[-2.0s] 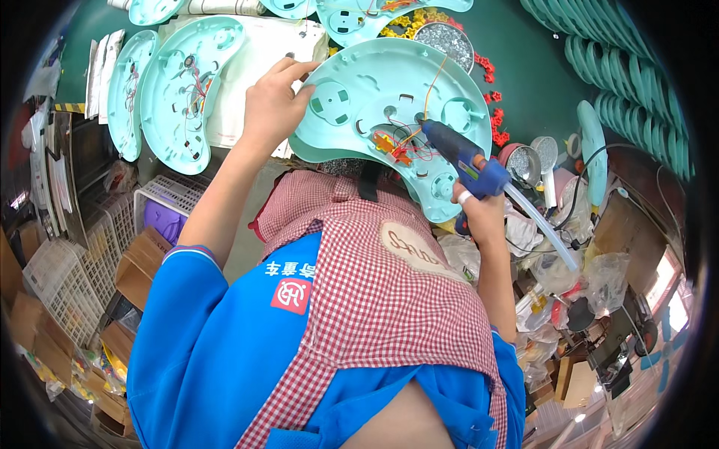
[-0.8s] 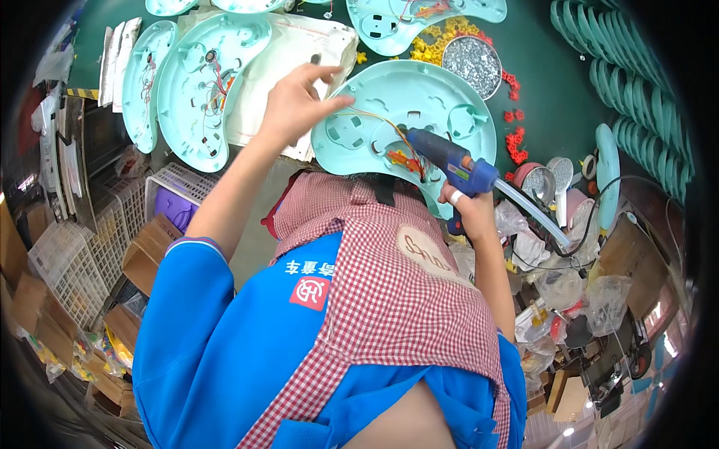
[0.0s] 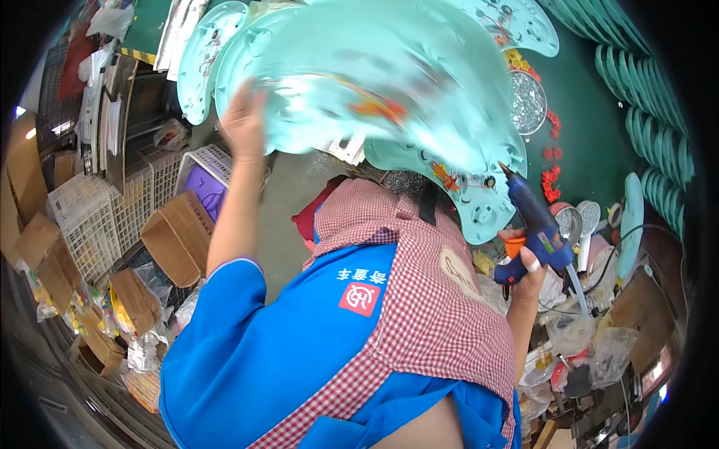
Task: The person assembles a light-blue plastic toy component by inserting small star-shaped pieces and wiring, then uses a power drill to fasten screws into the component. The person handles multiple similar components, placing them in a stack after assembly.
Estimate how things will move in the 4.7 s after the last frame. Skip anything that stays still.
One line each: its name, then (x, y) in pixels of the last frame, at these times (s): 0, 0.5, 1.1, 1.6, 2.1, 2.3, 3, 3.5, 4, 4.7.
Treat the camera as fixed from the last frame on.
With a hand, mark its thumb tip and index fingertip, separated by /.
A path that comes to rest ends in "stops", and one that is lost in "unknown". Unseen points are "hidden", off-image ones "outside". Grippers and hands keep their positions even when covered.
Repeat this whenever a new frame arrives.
blue hot glue gun: (537, 222) (488, 180) (501, 217) (492, 185) (489, 174) (499, 196) (557, 172) (566, 162) (619, 243) (498, 191)
light-blue wired toy shell: (382, 84) (202, 48) (188, 66) stops
light-blue wired toy shell: (466, 180) (466, 180) (454, 149) (251, 71) stops
light-blue wired toy shell: hidden hidden hidden (441, 139) (441, 139) (445, 139) outside (446, 2) stops
light-blue wired toy shell: outside outside outside outside outside outside outside outside (454, 126) (454, 147)
left hand: (263, 93)/(254, 77) (204, 92)/(186, 86) (408, 115)/(409, 101) (219, 136)/(211, 130) (337, 111)/(339, 91) (387, 114)/(392, 98) (386, 25)/(362, 9) outside (371, 70)/(377, 52) (412, 95)/(424, 85)
right hand: (522, 250)/(522, 222) (478, 204)/(491, 182) (490, 237)/(502, 222) (480, 207)/(484, 190) (477, 194)/(487, 177) (486, 210)/(491, 199) (537, 203)/(537, 176) (544, 211)/(547, 187) (587, 269)/(592, 233) (479, 207)/(486, 196)

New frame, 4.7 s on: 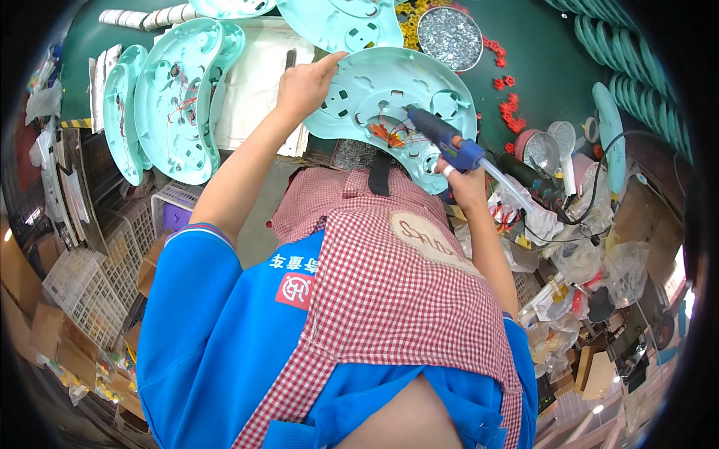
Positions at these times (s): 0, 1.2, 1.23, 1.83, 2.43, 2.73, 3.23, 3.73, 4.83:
blue hot glue gun: (446, 139) (547, 296) (552, 301) (597, 335) (620, 215) (619, 204) (622, 228) (622, 228) hidden
light-blue wired toy shell: (178, 99) (178, 99) (178, 99) (178, 99) (178, 99) (178, 99) (178, 99) (178, 99) (204, 9)
light-blue wired toy shell: (395, 107) (412, 113) (412, 113) (412, 113) (412, 113) (412, 113) (391, 102) (285, 62) outside
black corded power drill: (528, 180) (528, 180) (528, 180) (542, 185) (486, 158) (492, 164) (527, 167) stops
left hand: (335, 69)/(344, 54) (481, 269)/(495, 253) (492, 276)/(506, 258) (549, 214)/(546, 208) (419, 172)/(412, 167) (396, 179)/(393, 172) (302, 81)/(301, 68) (193, 129)/(184, 116) (107, 117)/(117, 90)
right hand: (439, 160)/(445, 147) (484, 273)/(494, 246) (491, 276)/(502, 250) (567, 312)/(565, 288) (611, 204)/(613, 211) (601, 201)/(608, 208) (599, 228)/(605, 226) (525, 203)/(525, 196) outside/(342, 2)

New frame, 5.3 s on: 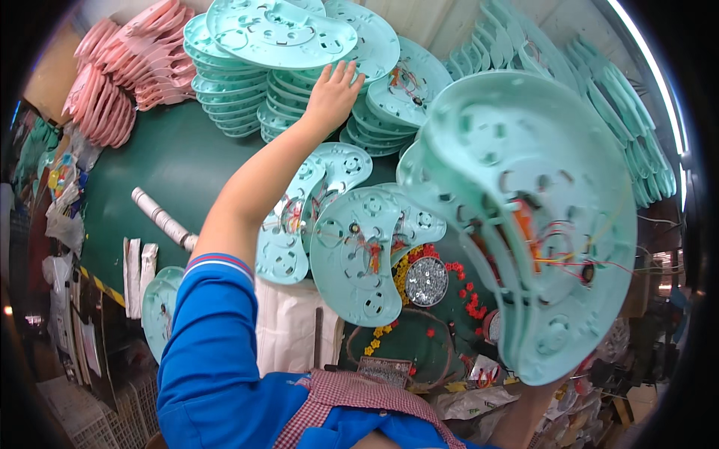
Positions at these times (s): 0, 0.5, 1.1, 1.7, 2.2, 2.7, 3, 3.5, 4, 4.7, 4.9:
light-blue wired toy shell: (286, 219) (286, 219) (286, 219) (286, 219) (286, 219) (286, 219) (286, 219) (278, 205) (312, 201) (294, 203) (282, 199)
light-blue wired toy shell: (494, 241) (433, 75) (434, 71) (431, 75) (418, 71) (418, 80) hidden hidden hidden hidden hidden
light-blue wired toy shell: (357, 253) (357, 253) (357, 253) (357, 253) (357, 253) (357, 253) (357, 253) (349, 260) (380, 246) (411, 221) (404, 63)
light-blue wired toy shell: (539, 219) (446, 52) (442, 47) (437, 50) (428, 52) (431, 52) (431, 52) (431, 52) (431, 52) (431, 52) hidden
light-blue wired toy shell: (461, 230) (423, 94) (427, 89) (427, 90) (412, 84) (416, 92) hidden hidden hidden hidden hidden
light-blue wired toy shell: (413, 219) (413, 219) (413, 219) (413, 219) (413, 219) (413, 219) (413, 219) (413, 219) (386, 255) (411, 230) (407, 88)
light-blue wired toy shell: (343, 168) (343, 168) (343, 168) (343, 168) (343, 168) (343, 168) (343, 168) (343, 168) (331, 210) (306, 213) (292, 208)
left hand: (345, 94)/(356, 75) (334, 73)/(321, 75) (336, 79)/(324, 81) (393, 116)/(392, 112) (375, 114)/(375, 113) (398, 96)/(417, 87) (319, 174)/(319, 149) (256, 262)/(237, 250) (272, 246)/(252, 226) (265, 251)/(259, 231) (252, 255)/(246, 233)
right hand: (565, 343)/(558, 317) (445, 110)/(433, 99) (423, 94)/(439, 95) (427, 92)/(432, 91) (407, 78)/(397, 77) (518, 91)/(516, 78) (481, 156)/(482, 145) (375, 203)/(374, 199) (429, 202)/(429, 196) (493, 195)/(480, 191) (501, 145)/(489, 131)

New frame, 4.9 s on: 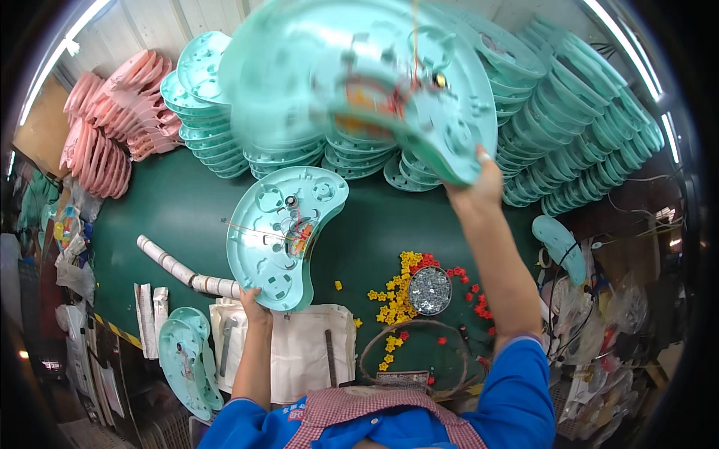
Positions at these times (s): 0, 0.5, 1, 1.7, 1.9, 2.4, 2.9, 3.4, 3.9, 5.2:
light-blue wired toy shell: (279, 232) (250, 260) (258, 261) (506, 9) (493, 32) hidden hidden hidden hidden hidden
light-blue wired toy shell: (185, 365) (185, 365) (185, 365) (185, 365) (185, 365) (197, 354) (180, 339) (223, 268) (436, 29) hidden
light-blue wired toy shell: (365, 84) (391, 31) (394, 34) (394, 34) (394, 34) (394, 34) (394, 34) (394, 34) hidden hidden
light-blue wired toy shell: (204, 348) (204, 348) (204, 348) (204, 348) (204, 348) (218, 333) (202, 324) hidden hidden hidden
light-blue wired toy shell: (376, 107) (388, 52) (396, 60) (396, 60) hidden hidden hidden hidden hidden hidden
light-blue wired toy shell: (288, 240) (251, 269) (257, 273) (492, 30) (497, 49) hidden hidden hidden hidden hidden
folded white paper with wire bundles: (161, 314) (161, 314) (161, 314) (161, 314) (161, 314) (161, 314) (161, 314) (161, 314) (161, 314) (308, 362)
left hand: (258, 289)/(250, 269) (230, 325)/(223, 300) (213, 323)/(218, 298) (202, 214)/(212, 192) (148, 337)/(144, 329) (192, 397)/(187, 405) (202, 390)/(190, 381) (125, 325)/(146, 299) (182, 321)/(186, 316) (290, 367)/(284, 351)
right hand: (477, 143)/(464, 132) (382, 63)/(379, 65) (384, 94)/(382, 95) (540, 56)/(520, 39) (533, 36)/(526, 40) (381, 205)/(374, 201) (289, 289)/(288, 286) (335, 263)/(317, 254) (427, 42)/(455, 19) (339, 360)/(344, 339)

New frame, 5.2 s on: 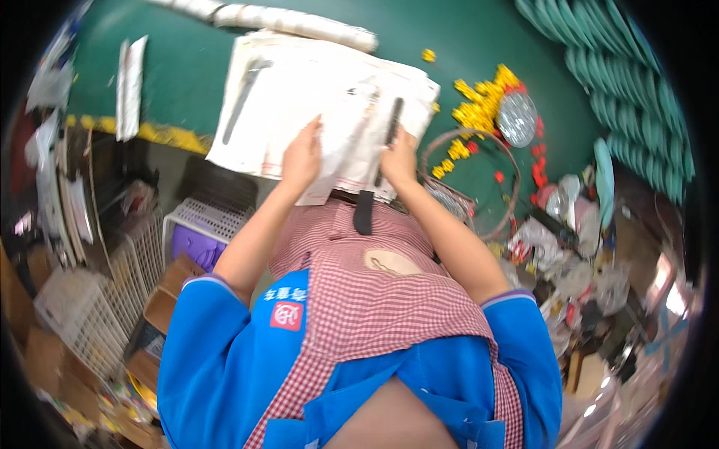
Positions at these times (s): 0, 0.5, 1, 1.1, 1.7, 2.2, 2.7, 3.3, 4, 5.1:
folded white paper with wire bundles: (343, 140) (335, 141) (372, 128) (377, 137) (360, 130) (381, 125) stops
white cover sheet: (303, 107) (303, 107) (303, 107) (303, 107) (293, 111) (297, 111) (258, 104) (244, 105) (245, 101) (243, 76)
dark flat metal bar: (390, 137) (374, 136) (378, 132) (392, 144) (385, 144) stops
left hand: (321, 140)/(317, 119) (334, 150)/(323, 110) (356, 139)/(352, 104) (361, 145)/(354, 103) (341, 132)/(337, 100) (354, 139)/(344, 101) (294, 122)/(285, 102) (255, 119)/(246, 105) (236, 112)/(239, 110) (237, 84)/(229, 66)
right hand: (383, 147)/(396, 123) (370, 141)/(376, 142) (368, 147)/(371, 140) (386, 149)/(391, 144) (387, 153)/(394, 140) (389, 155)/(378, 130) (377, 143)/(364, 121) (292, 112)/(265, 93) (289, 106)/(259, 99) (358, 20)/outside

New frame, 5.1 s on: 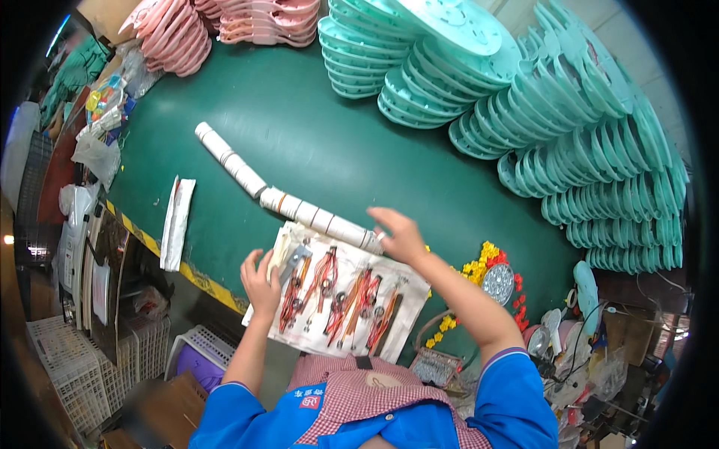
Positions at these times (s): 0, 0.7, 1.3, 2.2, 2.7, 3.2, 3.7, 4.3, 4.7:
tall stack of light-blue shells: (365, 39) (365, 23) (403, 106) (568, 291) (560, 287) stops
short stack of light-blue shells: (357, 81) (357, 81) (357, 81) (357, 81) (357, 81) (358, 81) (495, 228) (528, 261) (528, 261)
brown wire hoop: (456, 349) (456, 349) (456, 349) (456, 349) (456, 349) (456, 349) (456, 349) (449, 337) (431, 336)
left hand: (275, 265)/(271, 247) (340, 46)/(326, 44) (251, 166)/(265, 149) (543, 308)/(540, 285) (353, 112)/(338, 115) (317, 130)/(305, 123) (415, 253)/(409, 239) (476, 334)/(482, 316) (315, 397)/(316, 395)
right hand: (376, 230)/(366, 209) (385, 29)/(379, 32) (406, 189)/(387, 154) (579, 308)/(574, 296) (522, 270)/(521, 262) (466, 300)/(463, 293) (467, 340)/(465, 330) (460, 392)/(458, 385) (421, 418)/(420, 416)

